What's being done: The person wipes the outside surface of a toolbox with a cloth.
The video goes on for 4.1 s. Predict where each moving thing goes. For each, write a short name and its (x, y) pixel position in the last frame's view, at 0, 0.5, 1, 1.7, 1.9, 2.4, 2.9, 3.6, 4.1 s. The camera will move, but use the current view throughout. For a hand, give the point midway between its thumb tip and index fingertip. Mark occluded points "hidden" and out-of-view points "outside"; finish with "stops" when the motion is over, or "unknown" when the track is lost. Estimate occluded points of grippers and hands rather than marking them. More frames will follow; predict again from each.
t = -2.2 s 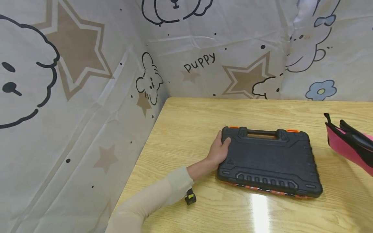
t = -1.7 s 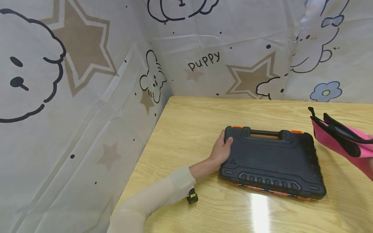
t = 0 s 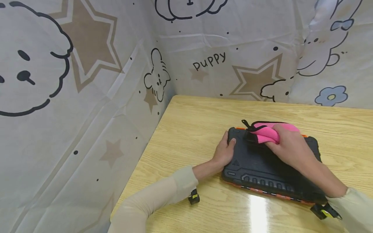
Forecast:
pink cloth with black trim: (272, 132) (258, 132) (253, 133) (254, 150) (254, 158) (253, 170) (267, 146) (277, 134) (279, 138)
left hand: (225, 133) (230, 134) (229, 133) (232, 135) (231, 135) (228, 134) (224, 133) unknown
right hand: (262, 139) (240, 139) (236, 142) (236, 166) (234, 178) (241, 188) (260, 161) (261, 139) (258, 146)

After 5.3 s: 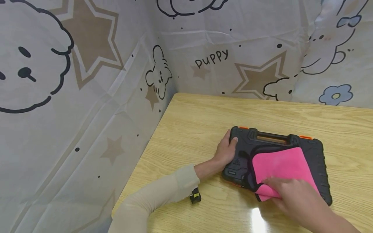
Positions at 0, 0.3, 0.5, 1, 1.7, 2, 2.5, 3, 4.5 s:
pink cloth with black trim: (283, 173) (286, 181) (289, 182) (323, 135) (309, 138) (311, 143) (316, 164) (319, 180) (329, 185)
right hand: (258, 189) (270, 200) (282, 199) (319, 130) (298, 151) (298, 160) (298, 182) (302, 198) (313, 183)

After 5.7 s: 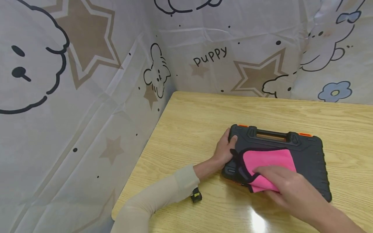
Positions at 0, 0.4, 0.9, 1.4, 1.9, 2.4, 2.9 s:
pink cloth with black trim: (266, 168) (261, 174) (255, 178) (262, 180) (272, 184) (284, 187) hidden
right hand: (249, 177) (235, 190) (229, 195) (237, 200) (247, 205) (257, 206) unknown

